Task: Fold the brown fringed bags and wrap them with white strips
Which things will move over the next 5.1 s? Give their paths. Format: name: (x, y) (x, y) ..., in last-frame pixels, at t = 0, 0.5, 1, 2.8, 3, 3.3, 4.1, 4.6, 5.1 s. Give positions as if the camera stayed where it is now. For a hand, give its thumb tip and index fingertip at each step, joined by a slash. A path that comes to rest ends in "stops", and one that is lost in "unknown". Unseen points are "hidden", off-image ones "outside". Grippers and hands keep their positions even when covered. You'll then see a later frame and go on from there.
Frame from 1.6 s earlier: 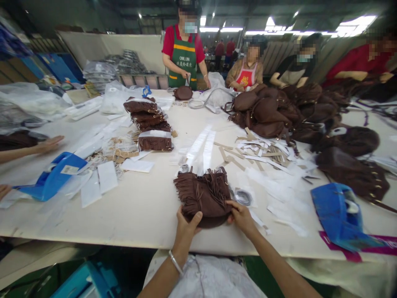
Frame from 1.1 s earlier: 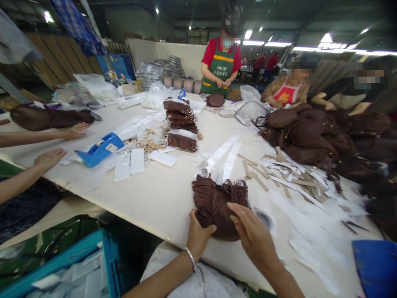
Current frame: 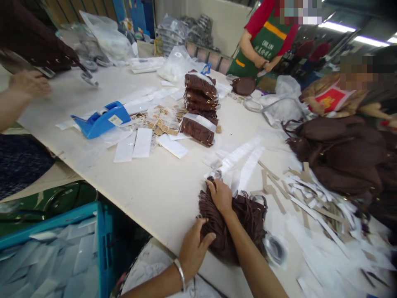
brown fringed bag: (233, 223) (236, 224) (231, 222) (236, 205) (234, 216) (227, 223) (243, 227) (243, 225) (244, 224)
left hand: (211, 231)/(210, 220) (207, 228)/(214, 225) (200, 233)/(209, 223) unknown
right hand: (209, 181)/(214, 187) (212, 179)/(214, 185) (212, 178)/(215, 184) (222, 173)/(220, 173) (219, 172)/(223, 167) (200, 181)/(201, 177) (261, 278)/(267, 264) (257, 260)/(261, 252) (257, 255)/(264, 245)

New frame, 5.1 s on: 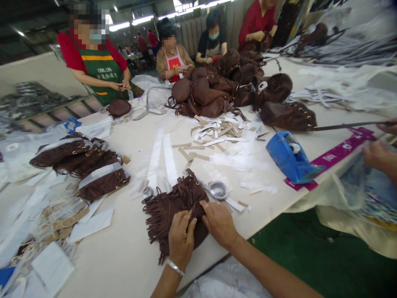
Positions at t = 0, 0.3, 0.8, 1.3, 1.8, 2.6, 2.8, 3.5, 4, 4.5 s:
left hand: (193, 221)/(194, 212) (196, 226)/(198, 211) (205, 238)/(207, 216) (208, 237)/(210, 218) (210, 239)/(213, 221) (183, 230)/(183, 215) (184, 229)/(185, 213) (183, 229)/(181, 214) (189, 229)/(177, 202) (138, 252)/(137, 239)
right hand: (204, 215)/(201, 203) (209, 217)/(201, 211) (214, 217)/(209, 218) (181, 185)/(185, 182) (183, 182)/(188, 179) (196, 199)/(189, 196) (187, 211)/(177, 209) (190, 201)/(182, 195) (189, 195)/(188, 180) (184, 205)/(175, 202)

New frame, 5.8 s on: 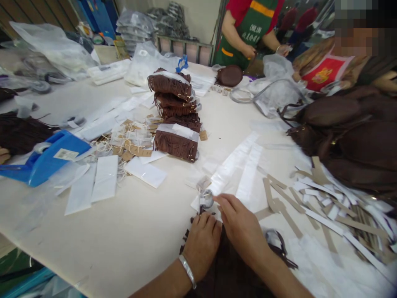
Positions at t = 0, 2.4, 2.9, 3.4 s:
brown fringed bag: (230, 265) (240, 256) (245, 260) (242, 261)

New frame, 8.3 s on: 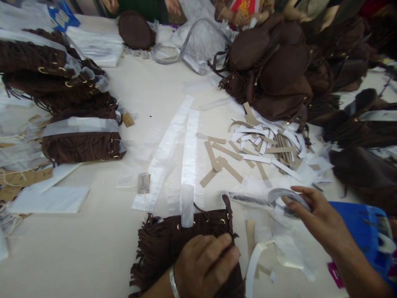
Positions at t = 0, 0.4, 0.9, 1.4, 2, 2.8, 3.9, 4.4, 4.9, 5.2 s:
brown fringed bag: (186, 255) (187, 256) (186, 252) (188, 250) (188, 252) (189, 254) (196, 255) (197, 254) (198, 253) (200, 252)
coiled plastic-wrapped strap: (288, 201) (280, 194) (286, 188) (278, 170) (185, 201) (193, 218) hidden hidden hidden hidden
left hand: (224, 260)/(237, 250) (209, 226)/(208, 204) (240, 288)/(250, 273) (198, 229)/(208, 208) (210, 242)/(222, 232) (174, 246)/(177, 237) (177, 243)/(177, 245) unknown
right hand: (287, 198)/(292, 189) (276, 190)/(282, 179) (281, 184)/(289, 173) (282, 173)/(284, 158) (185, 195)/(181, 184) (195, 213)/(189, 203) (204, 239)/(203, 240) unknown

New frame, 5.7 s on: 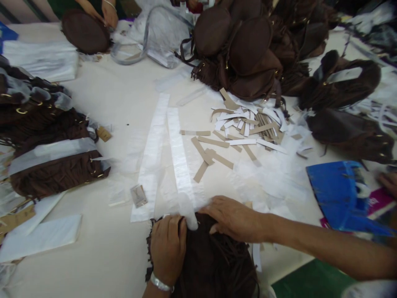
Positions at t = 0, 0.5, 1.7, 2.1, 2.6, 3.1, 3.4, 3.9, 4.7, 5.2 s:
brown fringed bag: (203, 258) (204, 277) (204, 283) outside (186, 230) (186, 223) (181, 201) (183, 204) (193, 211) (193, 222)
left hand: (183, 222)/(183, 217) (185, 227)/(184, 220) outside/(156, 290) outside (168, 267)/(153, 241) (160, 266)/(140, 240) (192, 292)/(187, 275) (204, 276)/(206, 272) outside (159, 280)/(169, 263)
right hand: (211, 230)/(200, 212) (219, 224)/(209, 209) (233, 270)/(235, 235) (243, 278)/(239, 245) (213, 216)/(215, 204) (216, 204)/(216, 191) (210, 196)/(211, 190) (212, 200)/(210, 191) (223, 208)/(225, 202) (221, 206)/(221, 198)

